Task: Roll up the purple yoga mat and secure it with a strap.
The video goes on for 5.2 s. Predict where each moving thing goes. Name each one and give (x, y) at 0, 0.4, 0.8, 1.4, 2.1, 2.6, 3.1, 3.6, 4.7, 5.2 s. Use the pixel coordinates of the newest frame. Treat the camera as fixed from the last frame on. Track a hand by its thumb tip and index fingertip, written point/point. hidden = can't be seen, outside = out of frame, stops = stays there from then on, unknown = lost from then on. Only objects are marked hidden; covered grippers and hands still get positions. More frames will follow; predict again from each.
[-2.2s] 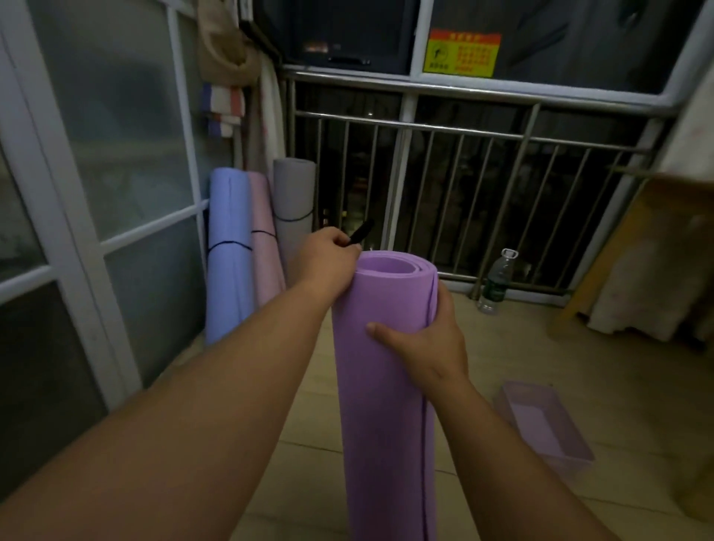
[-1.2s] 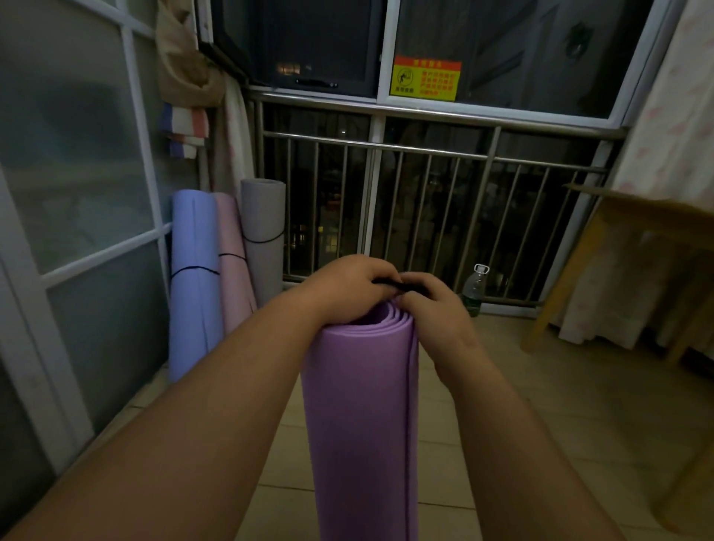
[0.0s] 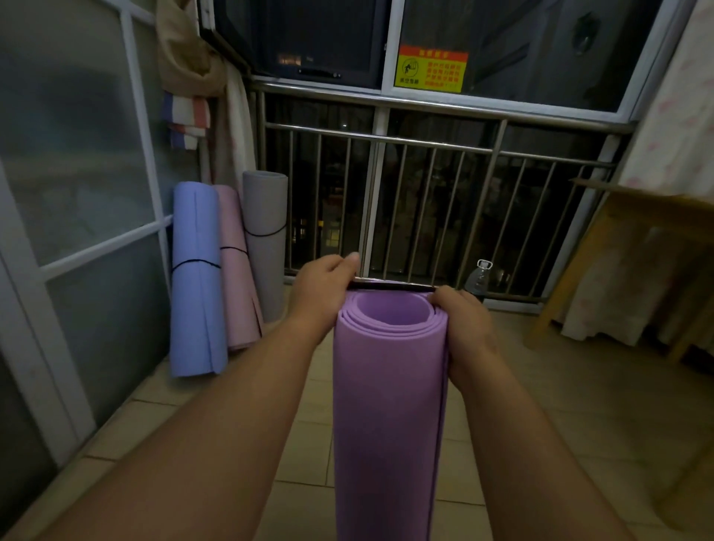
purple yoga mat: (388, 418) (398, 419) (419, 424) (390, 412) (395, 413) (388, 418) (391, 418) (390, 415) (384, 427) (384, 449)
black elastic strap: (390, 287) (410, 296) (434, 298) (405, 289) (407, 327) (395, 333) (403, 333) (402, 336) (386, 402) (381, 503)
left hand: (358, 251)/(358, 282) (382, 264)/(387, 295) (415, 353)/(410, 314) (383, 292)/(378, 307) (403, 327)/(381, 341) (344, 331)/(339, 340) (359, 309)/(359, 331) (361, 318)/(354, 325) (343, 343)/(341, 361) (342, 444)/(353, 453)
right hand: (428, 300)/(424, 304) (449, 292)/(456, 309) (482, 291)/(483, 307) (418, 304)/(424, 298) (427, 303)/(433, 329) (450, 318)/(447, 332) (437, 321)/(437, 329) (452, 329)/(444, 318) (441, 368)/(433, 364) (424, 452)/(414, 454)

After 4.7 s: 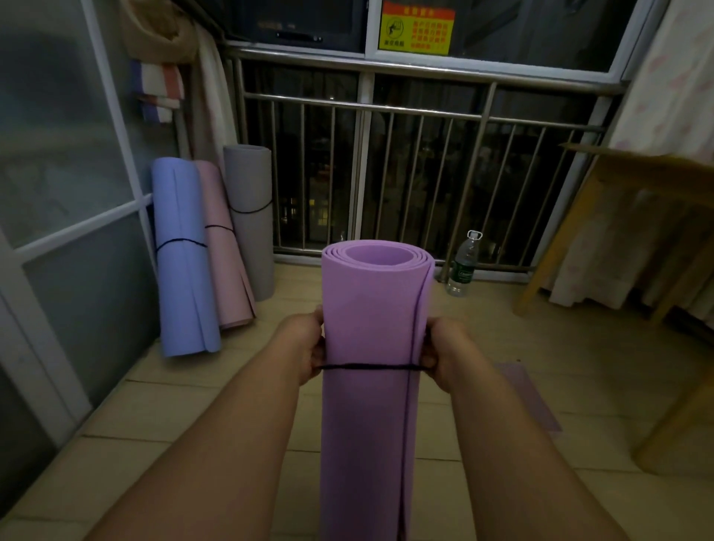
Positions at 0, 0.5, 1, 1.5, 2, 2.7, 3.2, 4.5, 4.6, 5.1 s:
purple yoga mat: (371, 390) (374, 413) (373, 409) (354, 387) (350, 338) (308, 270) (245, 213) (159, 266) stops
black elastic strap: (373, 367) (372, 463) (373, 463) (356, 445) (354, 364) (310, 281) (240, 209) (159, 263) stops
left hand: (329, 312)/(327, 329) (333, 410)/(343, 418) (325, 401)/(321, 411) (348, 429)/(336, 379) (349, 305)/(329, 292) (298, 239)/(289, 236) (221, 159)/(212, 167) (142, 227)/(128, 233) (143, 228)/(127, 234) (142, 231)/(119, 234)
right hand: (427, 332)/(418, 328) (413, 414)/(403, 416) (417, 407)/(408, 407) (398, 403)/(379, 369) (380, 336)/(392, 297) (323, 262)/(339, 240) (253, 191)/(269, 178) (157, 245)/(174, 236) (155, 243)/(178, 239) (172, 238)/(182, 236)

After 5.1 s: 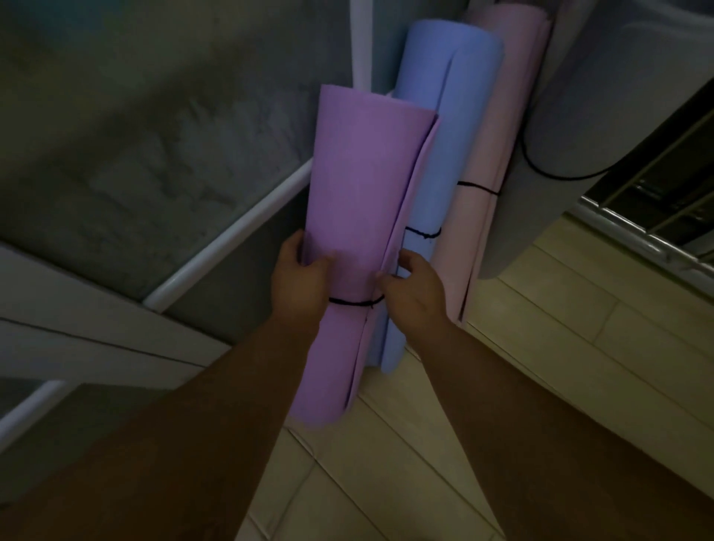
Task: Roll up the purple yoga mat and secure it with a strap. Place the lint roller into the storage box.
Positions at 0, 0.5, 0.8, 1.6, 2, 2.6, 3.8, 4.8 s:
left hand: (335, 254)/(305, 232) (344, 287)/(318, 250) (334, 412)/(323, 324) outside outside outside outside outside
right hand: (380, 273)/(400, 249) (407, 311)/(425, 277) (436, 447)/(469, 386) outside outside outside outside outside

